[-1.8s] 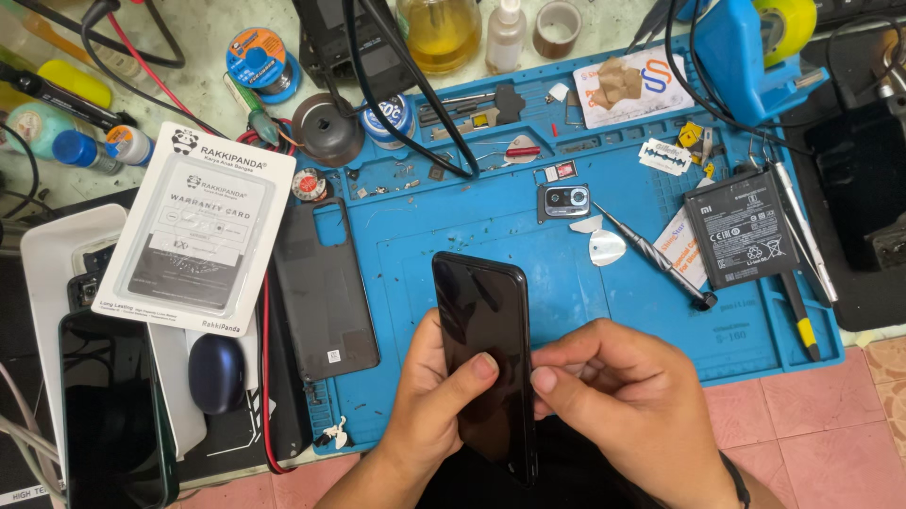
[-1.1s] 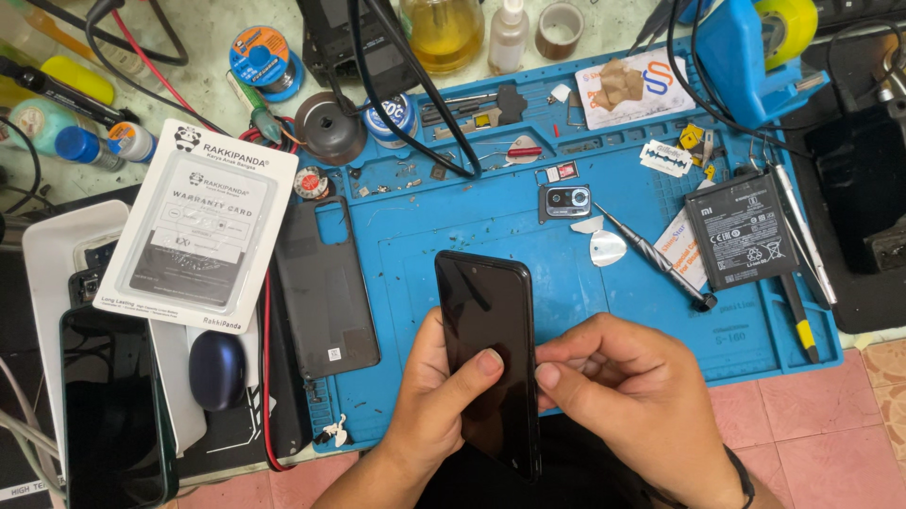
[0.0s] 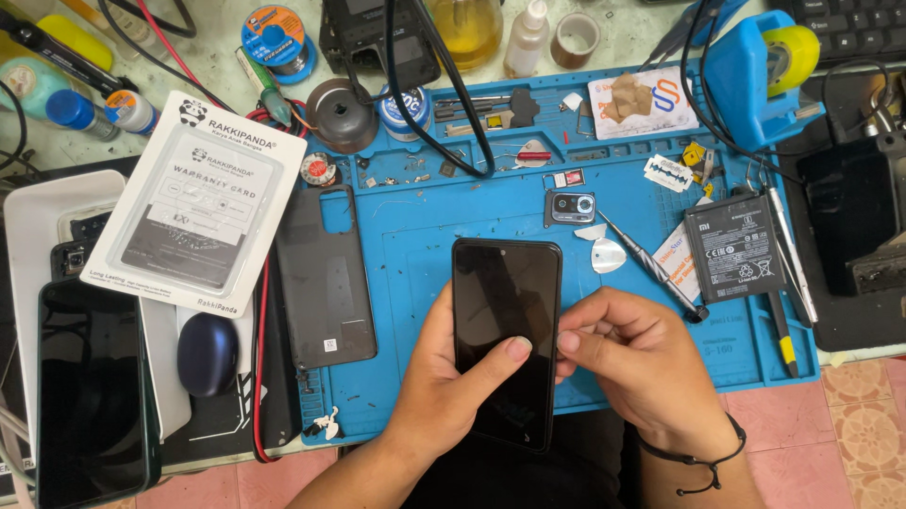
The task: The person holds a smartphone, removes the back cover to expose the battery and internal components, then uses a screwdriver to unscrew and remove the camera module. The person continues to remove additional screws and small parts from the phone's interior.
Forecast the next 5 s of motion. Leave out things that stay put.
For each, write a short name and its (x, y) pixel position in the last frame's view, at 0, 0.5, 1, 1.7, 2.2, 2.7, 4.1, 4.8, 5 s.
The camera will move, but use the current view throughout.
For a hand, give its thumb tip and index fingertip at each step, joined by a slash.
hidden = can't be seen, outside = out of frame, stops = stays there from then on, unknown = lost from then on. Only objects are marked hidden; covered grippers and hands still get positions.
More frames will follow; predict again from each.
right hand: (567, 338)/(565, 332) (568, 339)/(563, 334) (567, 338)/(567, 333) (570, 335)/(569, 332) (573, 334)/(571, 329) (582, 328)/(578, 322) (582, 324)/(578, 320) (576, 331)/(573, 326) (575, 332)/(573, 327)

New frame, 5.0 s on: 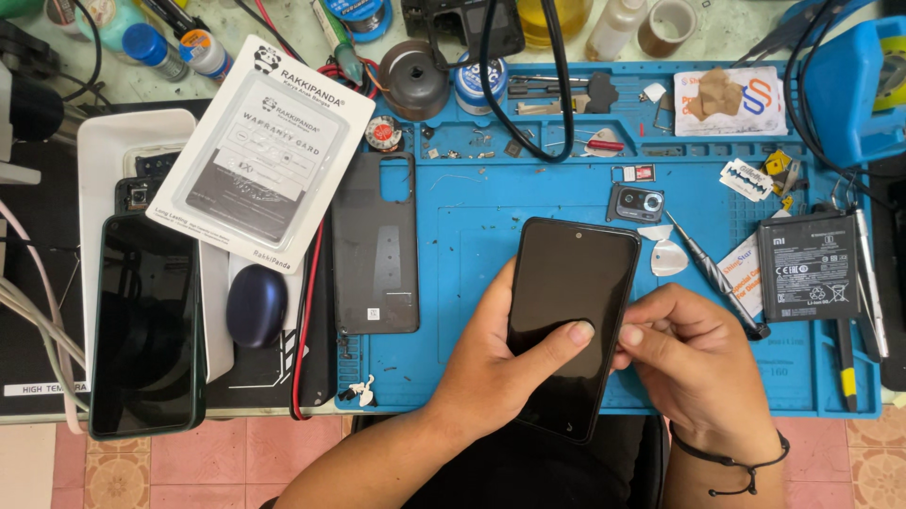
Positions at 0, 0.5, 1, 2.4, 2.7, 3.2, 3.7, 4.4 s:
black smartphone with back cover removed: (566, 328) (541, 319) (538, 317) (524, 313) stops
left hand: (581, 330)/(569, 254) (549, 315)/(536, 245) (558, 316)/(540, 254) (543, 314)/(508, 244) (549, 316)/(508, 246) (556, 315)/(516, 248) stops
right hand: (633, 328)/(631, 323) (583, 375)/(610, 316) (588, 361)/(609, 325) (548, 387)/(586, 329) (568, 365)/(602, 321) (561, 362)/(593, 299) (563, 363)/(598, 303) (564, 366)/(607, 300)

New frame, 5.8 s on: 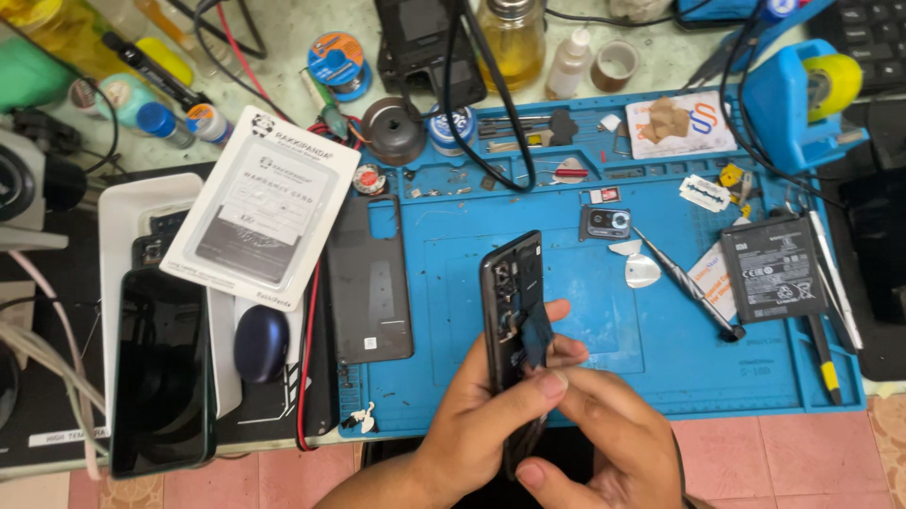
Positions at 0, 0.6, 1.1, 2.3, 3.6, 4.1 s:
black smartphone with back cover removed: (515, 351) (537, 348) (562, 335) (560, 332) (571, 350) (579, 341)
left hand: (552, 382)/(558, 305) (545, 367)/(570, 313) (482, 343)/(524, 326) (506, 343)/(526, 342) (551, 402)/(558, 331) (540, 388)/(558, 347)
right hand: (525, 461)/(546, 384) (573, 406)/(563, 356) (595, 395)/(591, 347) (584, 384)/(595, 330) (612, 371)/(585, 333) (611, 379)/(602, 326)

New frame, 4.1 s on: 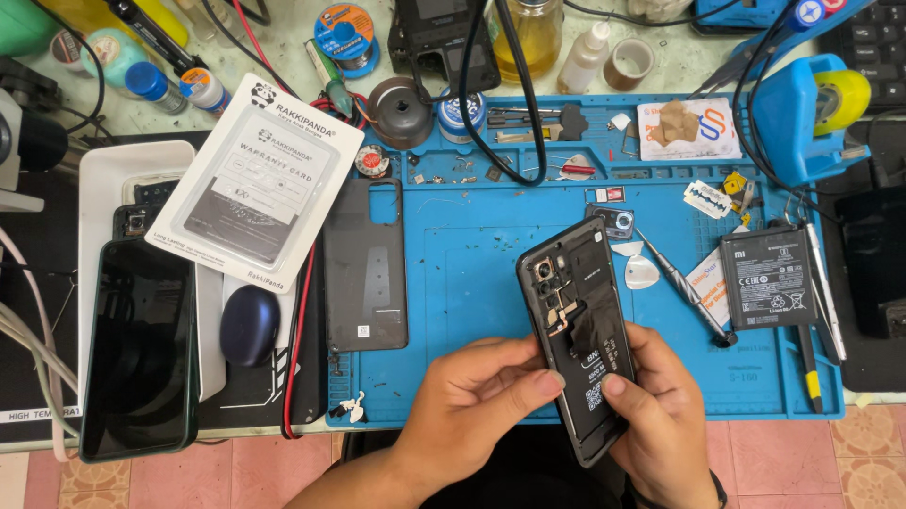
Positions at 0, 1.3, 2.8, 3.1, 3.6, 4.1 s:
black smartphone with back cover removed: (580, 339) (584, 342) (610, 324) (614, 324) (588, 357) (594, 322)
left hand: (544, 383)/(564, 344) (526, 360)/(556, 353) (568, 388)/(582, 358) (567, 382)/(583, 364) (609, 434)/(574, 385) (583, 426)/(598, 379)
right hand: (608, 379)/(600, 326) (597, 381)/(627, 299) (619, 364)/(654, 285) (616, 364)/(665, 291) (626, 369)/(556, 323) (615, 359)/(633, 287)

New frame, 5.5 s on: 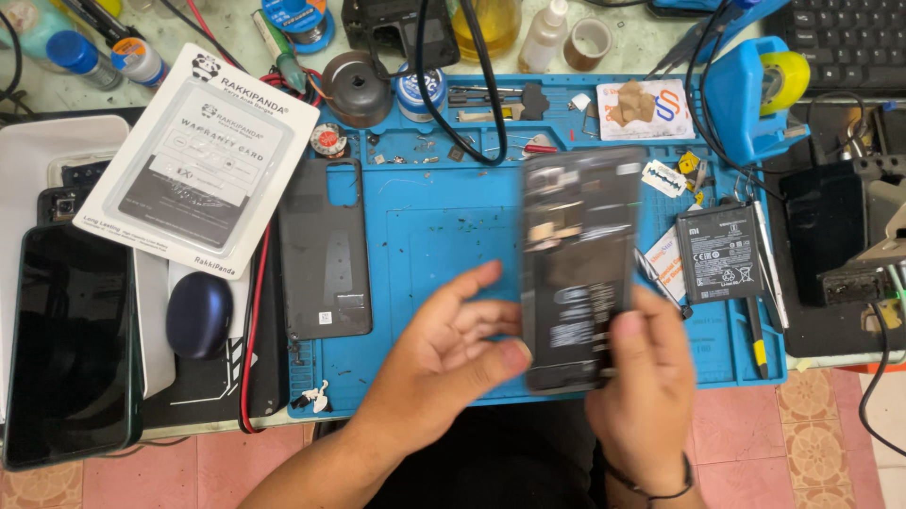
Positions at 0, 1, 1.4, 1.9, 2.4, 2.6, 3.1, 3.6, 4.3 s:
black smartphone with back cover removed: (578, 269) (374, 293) (435, 286) (458, 284) (493, 317) (526, 347) (528, 366) (467, 317) (455, 291)
left hand: (510, 355)/(504, 279) (380, 344)/(378, 293) (436, 332)/(441, 286) (462, 305)/(450, 256) (517, 331)/(503, 282) (545, 378)/(536, 305) (550, 399)/(547, 315) (490, 331)/(473, 291) (479, 305)/(454, 271)
right hand: (629, 317)/(614, 288) (548, 270)/(534, 240) (545, 319)/(539, 348) (511, 389)/(545, 408) (529, 394)/(529, 410) (595, 359)/(543, 346) (650, 312)/(604, 352) (538, 386)/(533, 402) (498, 415)/(522, 419)

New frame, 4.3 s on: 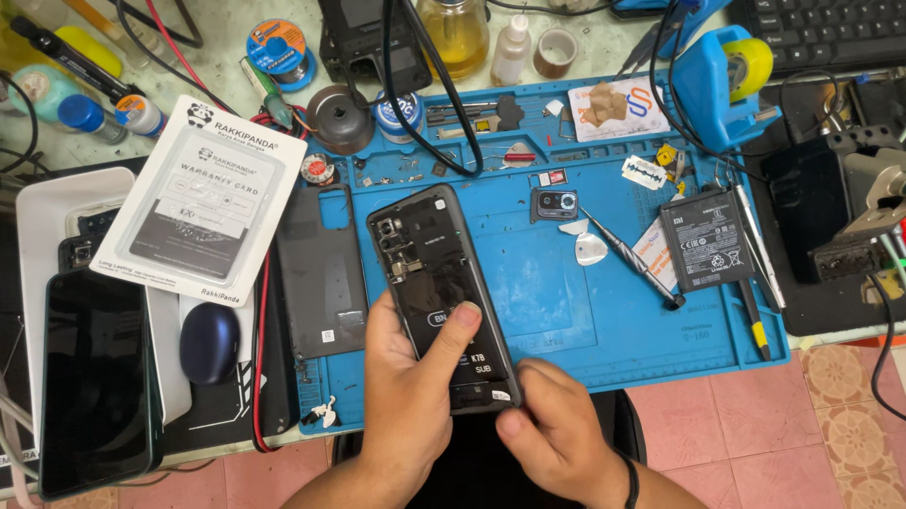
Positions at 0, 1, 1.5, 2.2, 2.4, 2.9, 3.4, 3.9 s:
black smartphone with back cover removed: (443, 300) (530, 321) (519, 345) (527, 314) (518, 322) (513, 329) (513, 331) (523, 318)
left hand: (464, 310)/(440, 280) (516, 376)/(510, 309) (519, 349)/(481, 270) (489, 371)/(495, 315) (491, 358)/(488, 318) (492, 355)/(480, 321) (486, 354)/(468, 336) (493, 369)/(495, 320)
right hand: (497, 416)/(522, 417) (582, 382)/(505, 304) (583, 361)/(483, 341) (493, 372)/(560, 283) (489, 365)/(561, 285) (486, 364)/(563, 289) (481, 366)/(560, 293) (489, 364)/(564, 287)

